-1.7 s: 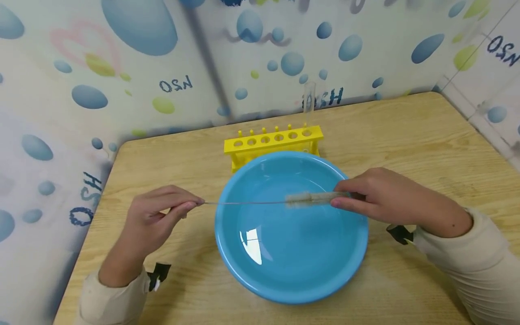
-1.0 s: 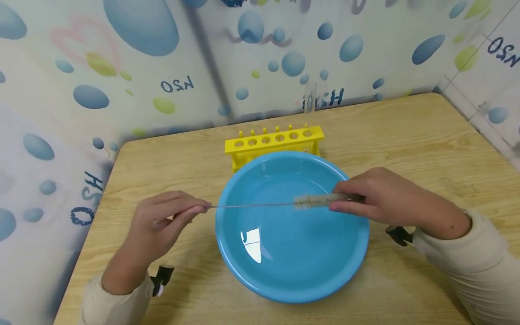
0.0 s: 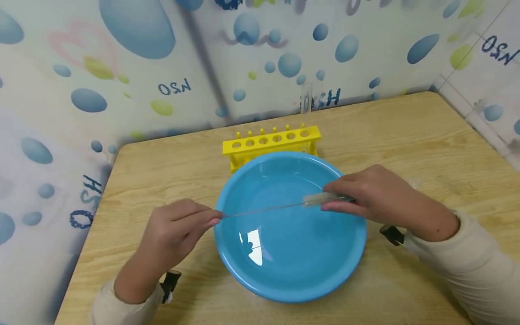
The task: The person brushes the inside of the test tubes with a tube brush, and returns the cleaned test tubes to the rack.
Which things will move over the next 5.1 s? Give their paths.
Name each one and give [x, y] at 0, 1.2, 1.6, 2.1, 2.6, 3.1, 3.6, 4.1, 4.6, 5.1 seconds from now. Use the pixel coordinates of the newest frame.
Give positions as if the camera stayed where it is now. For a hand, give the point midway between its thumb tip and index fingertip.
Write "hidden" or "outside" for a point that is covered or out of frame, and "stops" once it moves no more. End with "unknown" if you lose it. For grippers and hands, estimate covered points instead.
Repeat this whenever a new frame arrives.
wire tube brush: [288, 206] [303, 203] [310, 200] [314, 208] [316, 211] [312, 211] [308, 213] [305, 209] [304, 210] [303, 219]
clear glass test tube: [362, 193] [354, 191] [353, 193] [346, 197] [345, 202] [341, 204] [340, 206] [342, 202] [342, 205] [347, 213]
left hand: [215, 220] [236, 223] [247, 219] [253, 231] [256, 231] [253, 223] [246, 220] [243, 223] [243, 229] [244, 230]
right hand: [318, 205] [312, 198] [312, 199] [307, 208] [303, 212] [301, 210] [302, 213] [304, 211] [304, 213] [309, 224]

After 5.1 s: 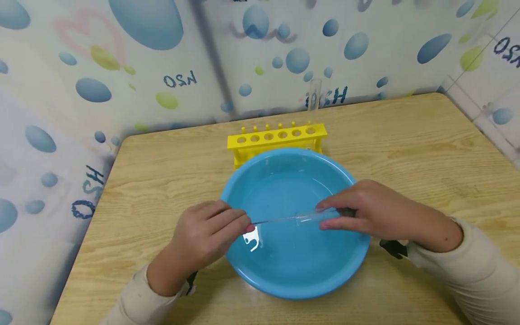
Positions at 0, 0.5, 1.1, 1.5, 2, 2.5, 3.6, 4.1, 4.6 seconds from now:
wire tube brush: [309, 216] [301, 206] [303, 207] [297, 203] [299, 208] [291, 197] [285, 190] [283, 189] [285, 184]
clear glass test tube: [353, 211] [351, 202] [355, 202] [354, 198] [358, 200] [359, 188] [365, 186] stops
left hand: [249, 225] [240, 222] [243, 220] [239, 217] [239, 219] [228, 213] [218, 203] [213, 205] [212, 194]
right hand: [314, 222] [314, 209] [317, 211] [316, 204] [323, 211] [323, 194] [329, 194] [331, 191] [332, 190]

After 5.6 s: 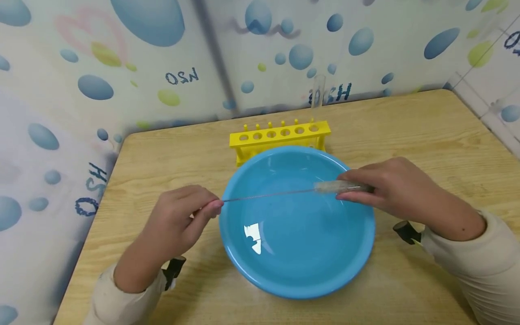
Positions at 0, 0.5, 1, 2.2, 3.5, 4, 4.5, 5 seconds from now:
wire tube brush: [289, 192] [291, 199] [297, 202] [312, 203] [319, 210] [312, 213] [304, 205] [303, 208]
clear glass test tube: [372, 186] [372, 186] [371, 188] [363, 192] [353, 200] [353, 207] [363, 192] [364, 199]
left hand: [217, 210] [213, 216] [216, 221] [241, 224] [245, 236] [245, 233] [234, 228] [235, 225]
right hand: [335, 194] [334, 195] [331, 196] [323, 199] [313, 204] [317, 211] [325, 200] [329, 204]

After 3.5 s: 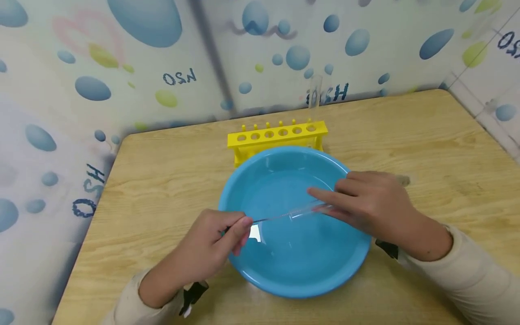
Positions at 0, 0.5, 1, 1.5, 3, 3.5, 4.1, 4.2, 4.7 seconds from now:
wire tube brush: [317, 209] [309, 212] [302, 204] [300, 207] [291, 205] [293, 199] [291, 191] [290, 191] [294, 192]
clear glass test tube: [350, 199] [350, 205] [360, 190] [361, 197] [370, 198] [372, 191] [370, 180] [369, 180] [371, 187]
left hand: [243, 236] [243, 233] [232, 228] [233, 224] [215, 209] [217, 207] [211, 222] [211, 220] [218, 198]
right hand: [311, 203] [314, 210] [322, 199] [327, 203] [335, 209] [337, 203] [333, 184] [334, 183] [336, 197]

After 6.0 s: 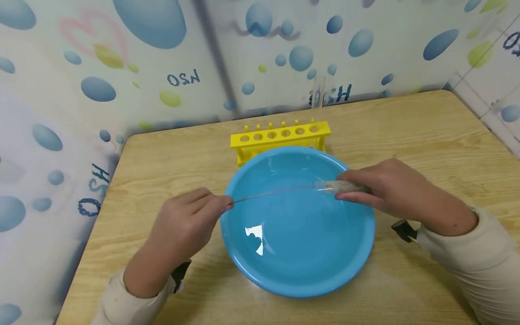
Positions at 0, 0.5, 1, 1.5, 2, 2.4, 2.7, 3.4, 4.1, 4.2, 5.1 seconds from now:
wire tube brush: [296, 188] [298, 196] [303, 196] [307, 204] [312, 201] [316, 201] [318, 207] [318, 205] [302, 205] [302, 205] [293, 201]
clear glass test tube: [371, 186] [369, 192] [368, 188] [362, 199] [359, 193] [351, 191] [350, 199] [352, 196] [355, 197] [354, 197] [361, 190]
left hand: [224, 205] [226, 204] [237, 213] [240, 210] [250, 222] [255, 228] [257, 225] [250, 231] [241, 221] [239, 222] [224, 216]
right hand: [334, 194] [332, 202] [330, 196] [324, 209] [318, 199] [314, 197] [310, 206] [313, 202] [315, 204] [315, 201] [320, 196]

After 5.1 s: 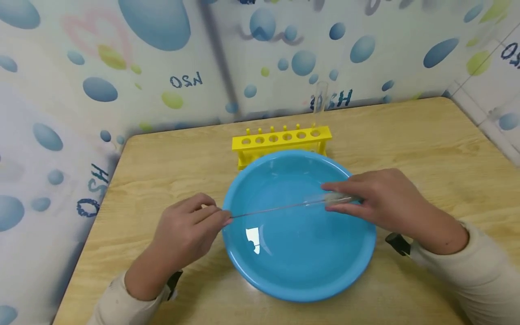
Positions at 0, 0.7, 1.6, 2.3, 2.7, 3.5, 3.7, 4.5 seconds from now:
wire tube brush: [295, 205] [293, 202] [296, 193] [297, 206] [299, 211] [309, 201] [313, 200] [326, 215]
clear glass test tube: [362, 196] [365, 195] [368, 185] [368, 201] [366, 208] [366, 192] [366, 191] [358, 207]
left hand: [226, 219] [224, 218] [228, 216] [226, 215] [229, 219] [244, 226] [249, 228] [269, 228]
right hand: [322, 200] [326, 199] [328, 186] [329, 207] [330, 218] [326, 198] [325, 198] [316, 218]

